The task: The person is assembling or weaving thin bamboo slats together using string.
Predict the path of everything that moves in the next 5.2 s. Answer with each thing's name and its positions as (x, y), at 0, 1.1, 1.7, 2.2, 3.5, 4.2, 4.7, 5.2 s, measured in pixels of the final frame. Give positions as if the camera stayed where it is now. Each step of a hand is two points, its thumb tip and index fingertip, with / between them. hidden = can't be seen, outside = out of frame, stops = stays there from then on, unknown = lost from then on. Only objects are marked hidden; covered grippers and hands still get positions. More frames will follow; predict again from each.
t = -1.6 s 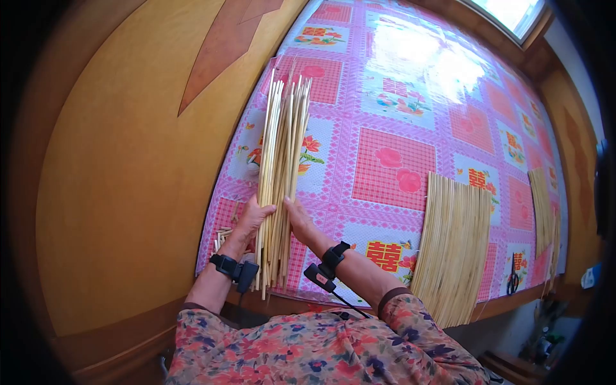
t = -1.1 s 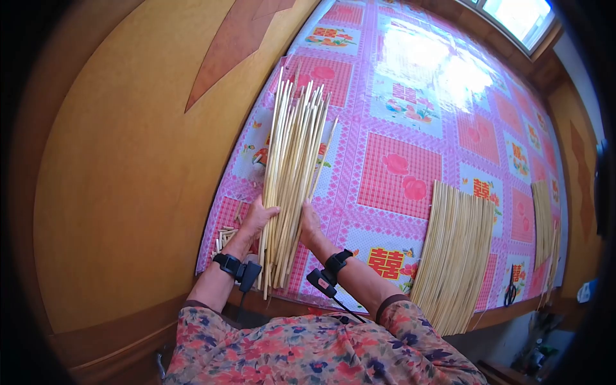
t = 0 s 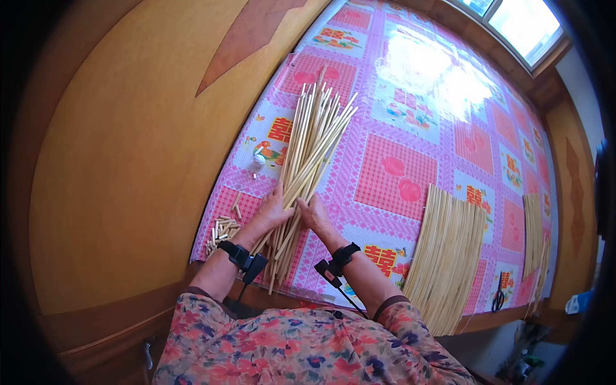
bundle of loose bamboo slats: (303, 173) (300, 165) (306, 182) (322, 194) (306, 211) (297, 195) (281, 188) (287, 176)
large woven bamboo slat mat: (446, 258) (446, 258) (446, 272) (444, 273) (437, 264) (447, 276) stops
left hand: (290, 207)/(279, 178) (282, 204)/(267, 174) (291, 211)/(273, 178) (312, 221)/(312, 191) (400, 293)/(411, 275) (312, 234)/(318, 220) (302, 224)/(307, 210) (297, 217)/(299, 202)
right hand: (298, 196)/(305, 192) (324, 218)/(328, 208) (399, 279)/(417, 266) (408, 281)/(426, 269) (431, 292)/(445, 278) (403, 314)/(409, 302) (390, 310)/(394, 298) (392, 314)/(400, 302)

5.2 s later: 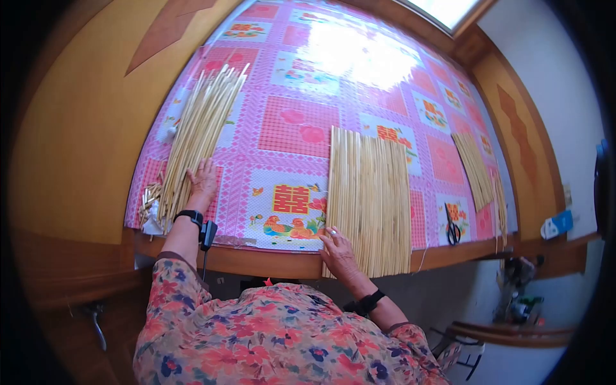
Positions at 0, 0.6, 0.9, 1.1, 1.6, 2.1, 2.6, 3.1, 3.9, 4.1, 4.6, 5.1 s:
length of white string: (425, 251) (425, 251) (425, 251) (425, 251) (425, 251) (425, 251) (425, 251) (425, 251) (425, 251) (425, 251) (426, 250) (434, 241)
left hand: (212, 176)/(213, 163) (314, 216)/(320, 198) (354, 228)/(357, 208) (354, 226)/(353, 205) (355, 222)/(354, 201) (353, 228)/(352, 206) (372, 228)/(376, 219) (392, 251)/(389, 248) (419, 266)/(416, 263) (421, 266)/(418, 262) (430, 263)/(425, 255) (432, 263)/(427, 262)
right hand: (321, 249)/(323, 234) (372, 243)/(384, 228) (384, 231)/(391, 215) (384, 231)/(389, 214) (386, 225)/(391, 208) (384, 233)/(389, 216) (407, 237)/(409, 228) (435, 248)/(437, 244) (462, 227)/(462, 220) (447, 234)/(445, 230) (433, 251)/(433, 249) (446, 225)/(446, 224)

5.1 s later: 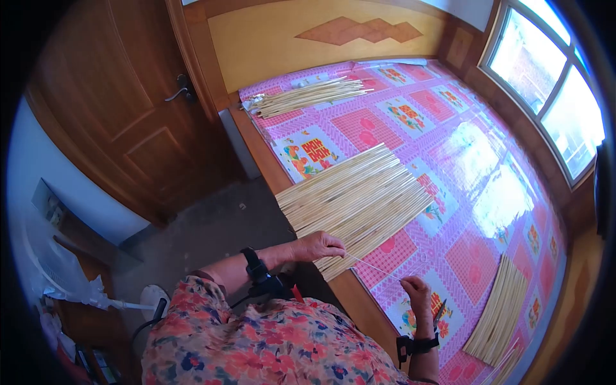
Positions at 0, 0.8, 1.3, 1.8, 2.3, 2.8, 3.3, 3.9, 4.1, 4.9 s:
bundle of loose bamboo slats: (308, 96) (308, 96) (308, 96) (308, 96) (308, 96) (310, 101) (313, 110) stops
length of white string: (372, 266) (372, 243) (382, 310) hidden hidden hidden hidden hidden hidden hidden
left hand: (338, 250)/(338, 252) (314, 201)/(313, 201) (333, 218)/(342, 219) (274, 126)/(277, 125) (294, 97)/(291, 91) (297, 96)/(296, 92) (307, 90)/(311, 90) (295, 95)/(296, 95) (294, 95)/(295, 92) (290, 89)/(294, 89)
right hand: (405, 284)/(406, 283) (457, 280)/(458, 281) (478, 259)/(479, 264) (430, 259)/(430, 259) (340, 169)/(343, 161) (310, 153)/(314, 148) (311, 149)/(314, 145) (305, 152)/(309, 148) (304, 152)/(309, 148) (306, 162)/(312, 158)

